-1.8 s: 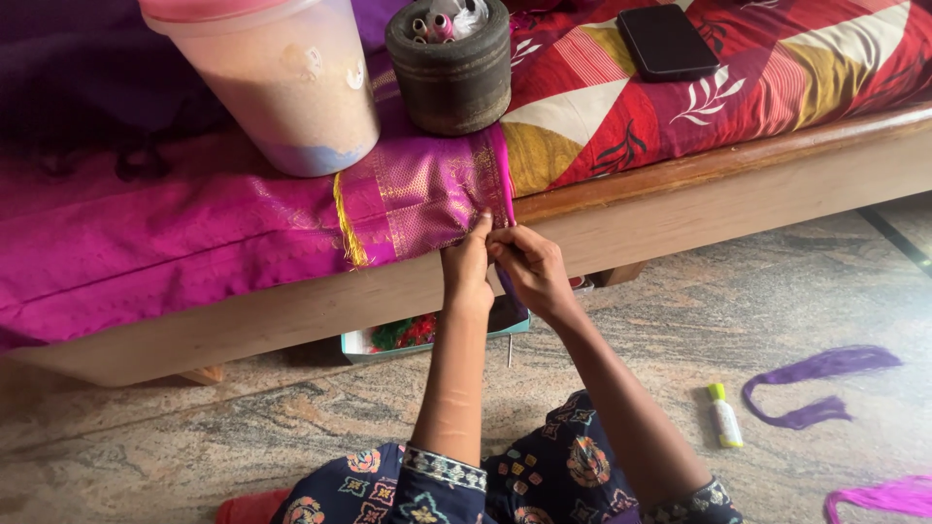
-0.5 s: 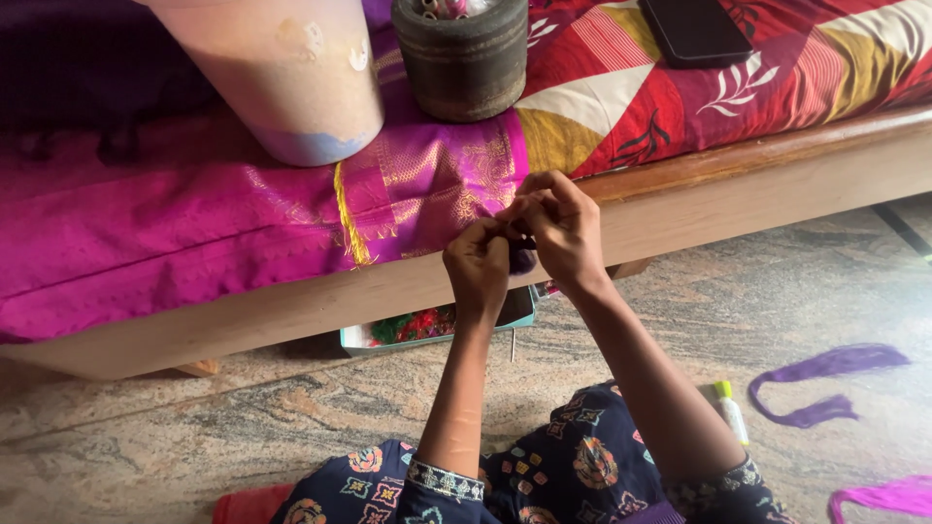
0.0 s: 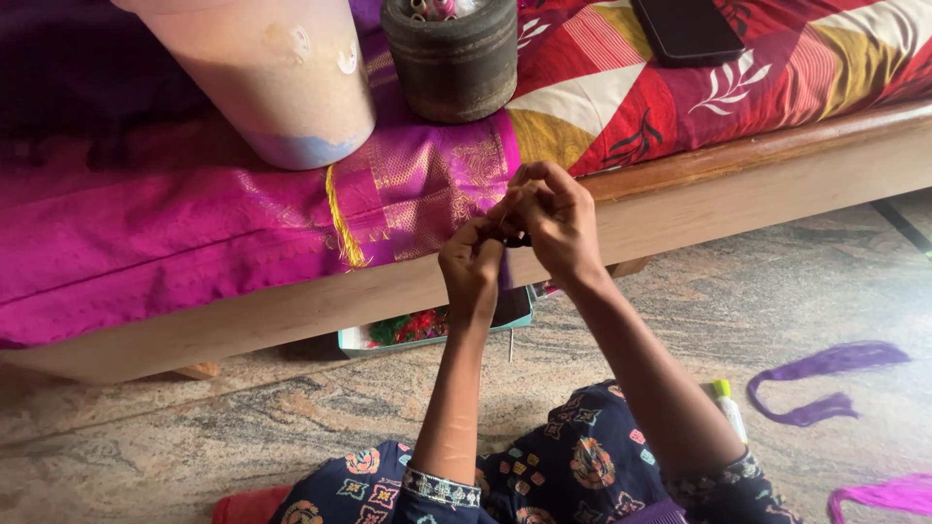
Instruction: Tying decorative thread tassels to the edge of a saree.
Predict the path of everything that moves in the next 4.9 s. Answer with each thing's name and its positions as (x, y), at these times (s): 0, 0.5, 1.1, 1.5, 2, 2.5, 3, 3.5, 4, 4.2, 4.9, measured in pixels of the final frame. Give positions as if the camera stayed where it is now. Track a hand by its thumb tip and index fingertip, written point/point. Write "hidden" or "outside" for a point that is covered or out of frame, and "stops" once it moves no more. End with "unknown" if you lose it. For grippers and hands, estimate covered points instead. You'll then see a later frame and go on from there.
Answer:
dark purple thread bundle: (508, 255) (502, 257) (509, 253) (498, 264) (496, 218) (499, 172) (503, 160) (504, 153) (502, 185) (487, 240) (487, 258)
left hand: (495, 236)/(513, 223) (483, 228)/(506, 219) (479, 233)/(502, 209) (488, 230)/(502, 217) (477, 222)/(502, 213) (478, 225)/(504, 217) (492, 223)/(506, 219) (493, 225)/(507, 220) (479, 243)/(467, 241) (476, 242)/(462, 250) (480, 250)/(465, 259)
right hand: (517, 189)/(515, 186) (505, 185)/(502, 180) (517, 167)/(516, 163) (512, 168)/(508, 166) (524, 104)/(520, 103) (535, 42)/(521, 63) (541, 35)/(526, 53) (545, 28)/(531, 46) (563, 56)/(542, 59) (565, 158)/(560, 162) (494, 297)/(489, 310)

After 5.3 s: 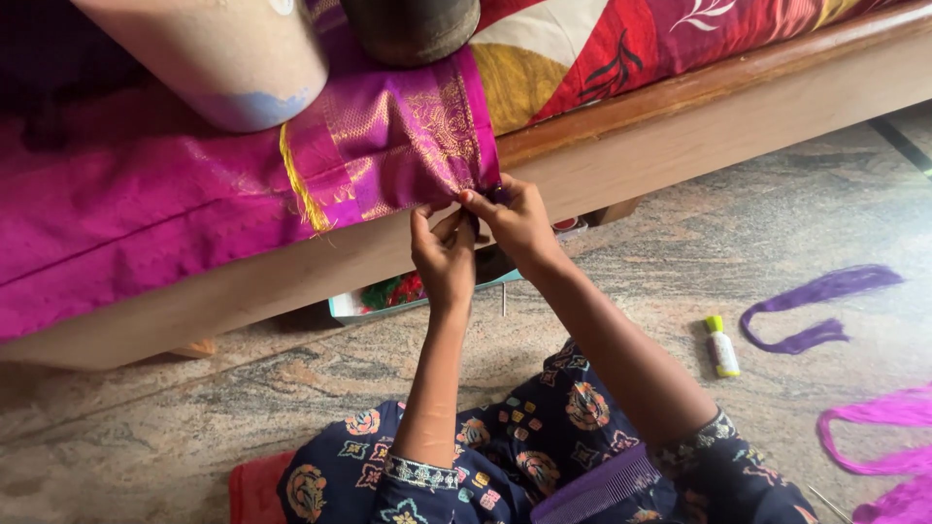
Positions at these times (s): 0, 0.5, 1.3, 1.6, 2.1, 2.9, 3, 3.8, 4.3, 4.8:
dark purple thread bundle: (475, 221) (476, 228) (483, 218) (494, 221) (528, 226) (512, 232) (507, 232) (486, 216) (490, 222) (488, 212)
left hand: (463, 213)/(450, 207) (467, 196)/(472, 207) (484, 216)/(479, 205) (458, 199)/(474, 200) (475, 195)/(488, 200) (482, 199)/(482, 197) (482, 201)/(483, 198) (476, 207)/(488, 207) (470, 194)/(481, 196) (477, 187)/(482, 195)
right hand: (463, 194)/(459, 192) (472, 217)/(484, 223) (478, 197)/(482, 198) (494, 201)/(479, 213) (565, 217)/(525, 247) (527, 270)/(517, 283) (519, 278)/(512, 291) (481, 184)/(473, 192) (479, 203)/(472, 205) (477, 207)/(468, 210)

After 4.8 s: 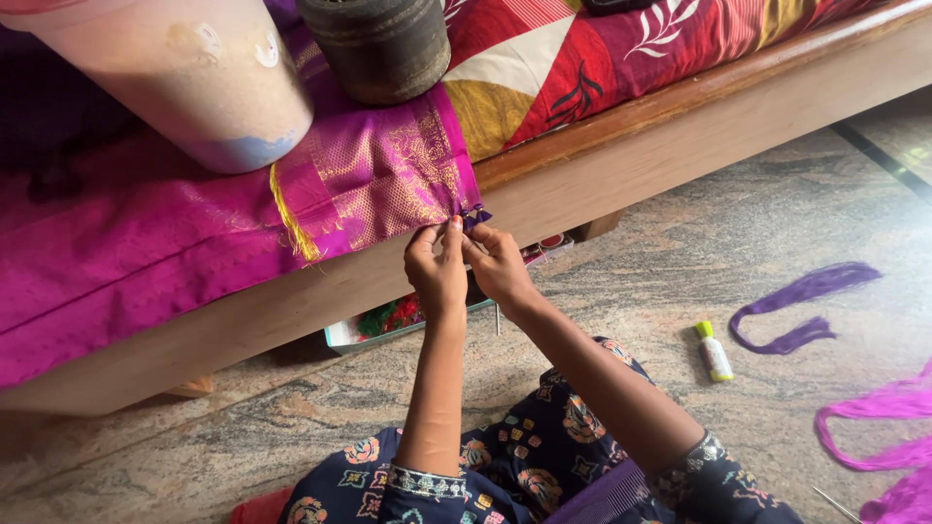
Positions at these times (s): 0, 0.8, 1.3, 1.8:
dark purple thread bundle: (467, 240) (462, 235) (475, 251) (461, 260)
left hand: (455, 218)/(460, 224) (448, 240)/(430, 224) (453, 228)/(459, 224) (441, 221)/(454, 218)
right hand: (457, 236)/(449, 239) (454, 234)/(446, 240) (501, 285)/(496, 276) (593, 515)/(564, 498)

